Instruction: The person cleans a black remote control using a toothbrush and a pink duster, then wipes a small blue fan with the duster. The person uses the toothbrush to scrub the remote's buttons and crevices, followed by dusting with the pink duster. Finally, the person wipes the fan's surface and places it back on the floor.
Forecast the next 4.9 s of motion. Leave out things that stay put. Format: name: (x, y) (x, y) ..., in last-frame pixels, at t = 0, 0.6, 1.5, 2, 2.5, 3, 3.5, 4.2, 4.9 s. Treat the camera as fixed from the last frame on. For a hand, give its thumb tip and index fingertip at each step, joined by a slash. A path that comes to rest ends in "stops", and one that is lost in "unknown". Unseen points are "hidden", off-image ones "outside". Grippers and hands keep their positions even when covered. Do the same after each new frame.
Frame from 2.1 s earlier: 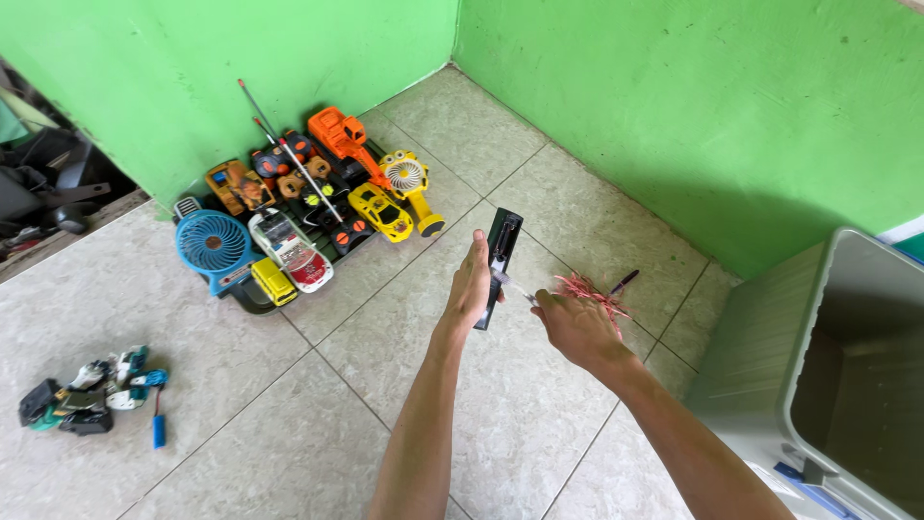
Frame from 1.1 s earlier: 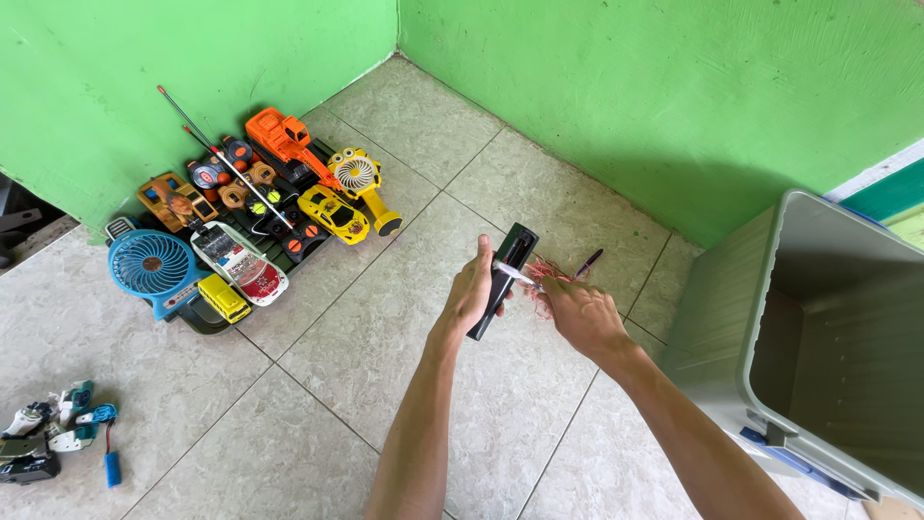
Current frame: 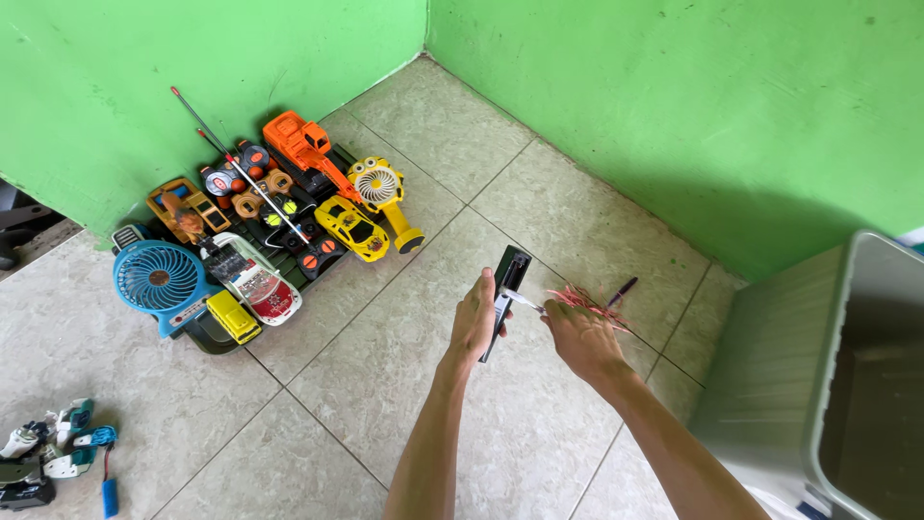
black remote control: (502, 300) (454, 270) (445, 269) (450, 285) (451, 301) (444, 290) (434, 300) (423, 289) (423, 266)
purple and white toothbrush: (541, 311) (503, 275) (479, 279) (476, 301) (497, 306) (480, 334) (488, 313) (466, 342) (460, 320)
left hand: (484, 270)/(508, 285) (433, 242)/(459, 260) (423, 241)/(451, 255) (426, 256)/(453, 271) (425, 271)/(450, 276) (418, 266)/(441, 273) (398, 264)/(440, 283) (387, 263)/(425, 273) (428, 272)/(412, 258)
right hand: (546, 319)/(552, 313) (507, 285)/(513, 280) (483, 283)/(489, 279) (481, 305)/(489, 303) (506, 314)/(513, 310) (483, 336)/(486, 323) (490, 326)/(500, 326) (470, 356)/(481, 356) (465, 333)/(476, 336)

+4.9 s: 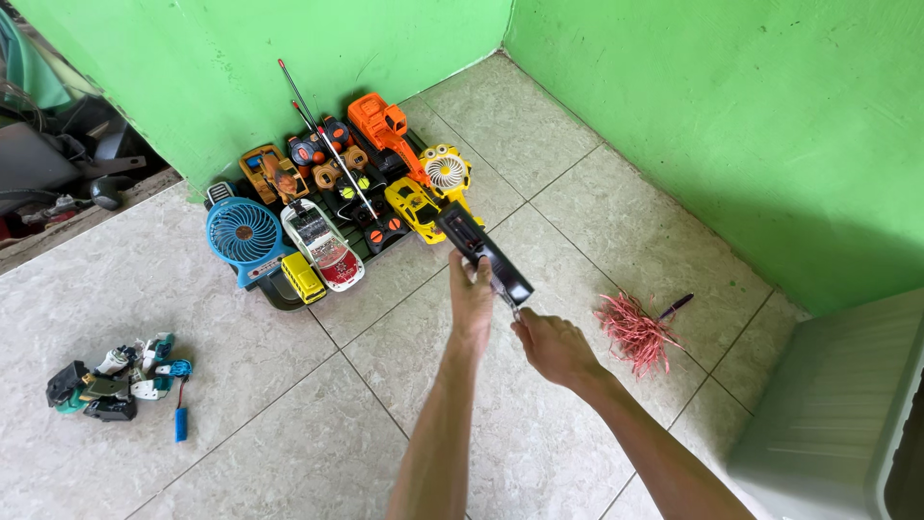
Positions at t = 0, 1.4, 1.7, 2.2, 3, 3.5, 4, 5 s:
black remote control: (485, 254) (450, 264) (436, 261) (442, 258) (532, 263) (551, 292) (580, 300) (584, 294)
purple and white toothbrush: (515, 311) (514, 307) (522, 298) (521, 294) (595, 274) (597, 324) (590, 321) (590, 321)
pink duster with purple handle: (640, 329) (640, 329) (640, 329) (640, 329) (640, 329) (640, 329) (641, 328) (633, 297)
left hand: (490, 261)/(475, 246) (445, 261)/(438, 249) (435, 261)/(426, 243) (440, 254)/(430, 241) (518, 265)/(511, 261) (545, 290)/(539, 293) (570, 295)/(566, 305) (567, 293)/(560, 296)
right hand: (518, 325)/(527, 330) (518, 322)/(518, 320) (519, 299)/(516, 309) (516, 301)/(514, 301) (587, 272)/(570, 281) (588, 323)/(596, 323) (661, 313)/(670, 314) (654, 288)/(661, 290)

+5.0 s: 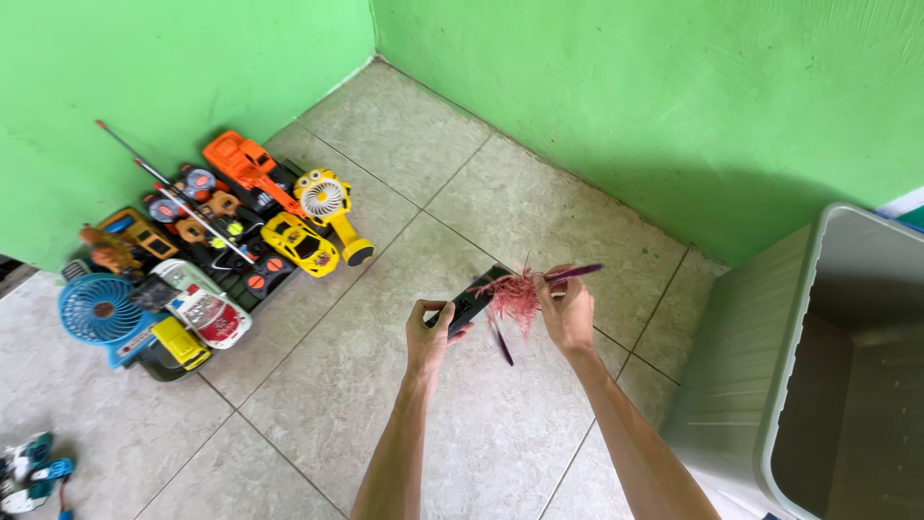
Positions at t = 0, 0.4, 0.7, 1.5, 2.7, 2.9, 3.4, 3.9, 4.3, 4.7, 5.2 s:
black remote control: (471, 300) (397, 306) (382, 307) (269, 333) (172, 351) (170, 351) (182, 352) (194, 352) (196, 353) (207, 343) (206, 347)
pink duster with purple handle: (524, 292) (426, 299) (431, 266) (248, 318) (169, 318) (200, 313) (204, 331) (220, 312) (211, 328) (221, 317) (228, 325)
left hand: (451, 304)/(448, 308) (410, 307)/(412, 297) (369, 319)/(372, 305) (275, 336)/(273, 310) (175, 355)/(162, 333) (174, 358)/(163, 337) (186, 358)/(179, 342) (191, 368)/(184, 336) (185, 364)/(190, 333) (190, 364)/(195, 333) (193, 365)/(199, 336)
right hand: (539, 280)/(549, 280) (439, 311)/(448, 298) (433, 281)/(441, 265) (268, 346)/(249, 322) (181, 340)/(166, 329) (222, 327)/(214, 319) (216, 332)/(208, 321) (236, 314)/(230, 306) (216, 326)/(210, 321) (227, 324)/(219, 314) (235, 324)/(226, 320)

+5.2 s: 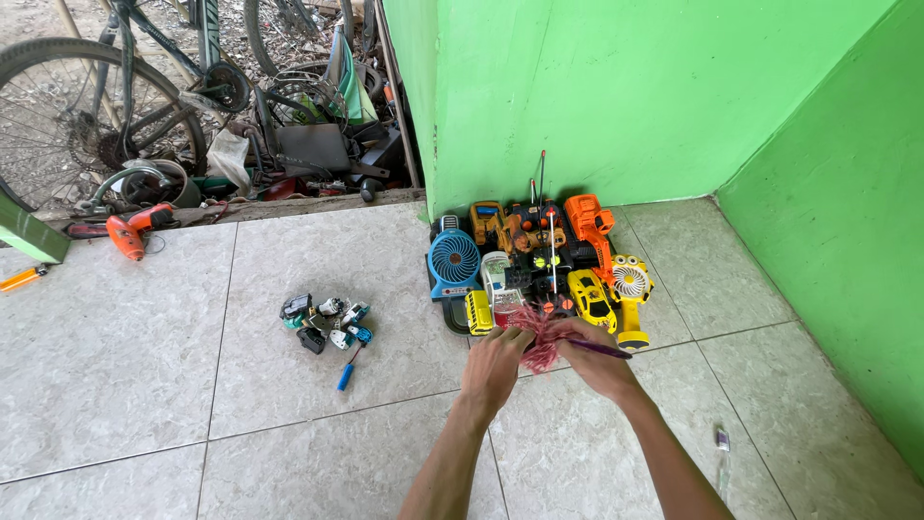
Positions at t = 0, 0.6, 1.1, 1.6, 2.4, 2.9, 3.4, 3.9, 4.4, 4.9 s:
black remote control: (528, 344) (535, 337) (576, 328) (605, 356) (617, 362) (597, 348) (598, 350) (596, 345) (609, 348) (608, 353)
pink duster with purple handle: (546, 338) (559, 324) (626, 333) (626, 374) (646, 366) (624, 357) (644, 334) (649, 334) (657, 345) (638, 353)
left hand: (513, 350)/(529, 333) (519, 339)/(532, 326) (551, 336)/(564, 319) (590, 360)/(607, 351) (588, 365)/(606, 352) (563, 349)/(584, 336) (564, 350)/(581, 338) (562, 347)/(579, 335) (574, 345)/(594, 331) (579, 350)/(597, 333)
right hand: (557, 343)/(548, 334) (565, 333)/(563, 324) (638, 331)/(646, 326) (643, 372)/(630, 369) (660, 372)/(654, 366) (639, 357)/(632, 353) (649, 338)/(648, 329) (658, 341)/(655, 331) (664, 348)/(659, 344) (649, 354)/(644, 349)

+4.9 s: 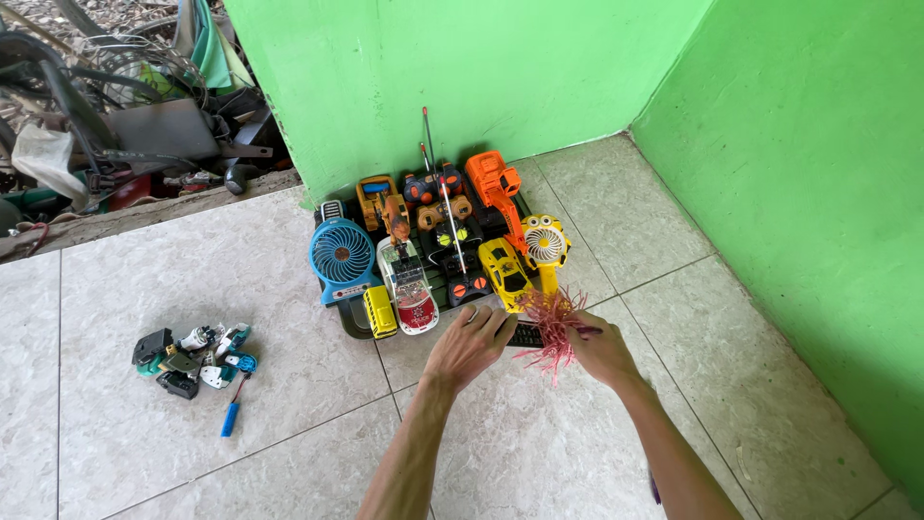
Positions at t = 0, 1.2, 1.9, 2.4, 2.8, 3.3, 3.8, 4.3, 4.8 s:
black remote control: (523, 335) (558, 338) (574, 359) (578, 379) (599, 381) (573, 382) (576, 397) (574, 402) (600, 386)
pink duster with purple handle: (556, 326) (633, 324) (629, 343) (605, 363) (649, 376) (605, 394) (647, 354) (634, 371) (666, 395)
left hand: (492, 337)/(508, 315) (524, 343)/(540, 326) (562, 384)/(558, 370) (597, 388)/(596, 367) (595, 376)/(592, 360) (590, 340)/(586, 329) (592, 356)/(605, 356) (596, 363)/(603, 356) (619, 384)/(608, 381)
right hand: (566, 327)/(562, 320) (643, 339)/(641, 329) (643, 357)/(637, 341) (618, 392)/(615, 373) (659, 400)/(652, 381) (622, 433)/(599, 422) (653, 395)/(636, 371) (655, 395)/(636, 385) (685, 433)/(665, 410)

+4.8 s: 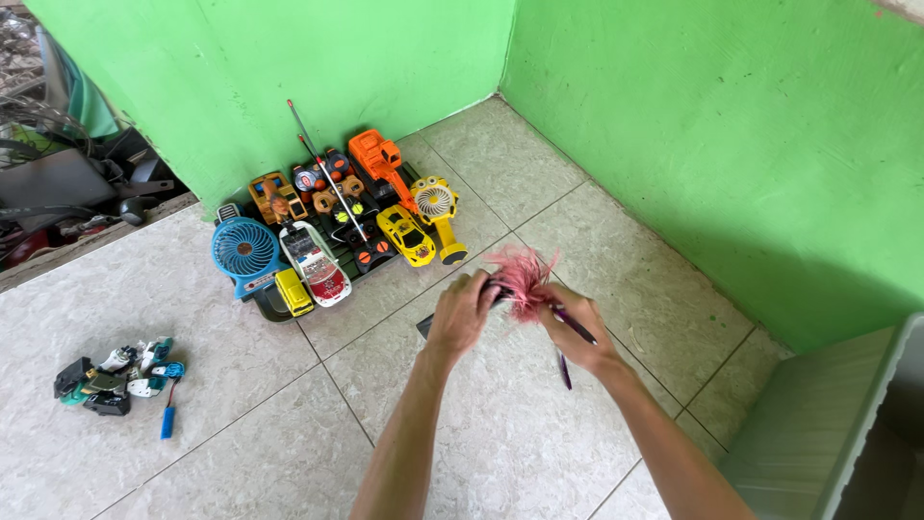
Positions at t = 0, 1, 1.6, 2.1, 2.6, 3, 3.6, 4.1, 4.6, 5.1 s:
black remote control: (482, 296) (537, 324) (546, 351) (562, 341) (542, 342) (548, 329) (544, 331) (534, 339) (549, 344) (570, 334)
pink duster with purple handle: (527, 285) (598, 347) (599, 365) (640, 296) (578, 320) (627, 287) (602, 294) (581, 322) (600, 381) (609, 394)
left hand: (495, 289)/(489, 292) (542, 321)/(532, 323) (543, 332)/(547, 322) (556, 322)/(564, 336) (543, 324)/(552, 320) (543, 317)/(548, 309) (540, 319)/(546, 313) (533, 321)/(546, 316) (547, 329)/(543, 325) (570, 325)/(563, 313)
right hand: (546, 311)/(530, 297) (595, 340)/(596, 335) (595, 349)/(607, 348) (621, 299)/(628, 298) (565, 347)/(564, 342) (616, 304)/(614, 295) (583, 310)/(578, 293) (563, 326)/(559, 323) (592, 360)/(603, 349) (589, 317)/(587, 311)

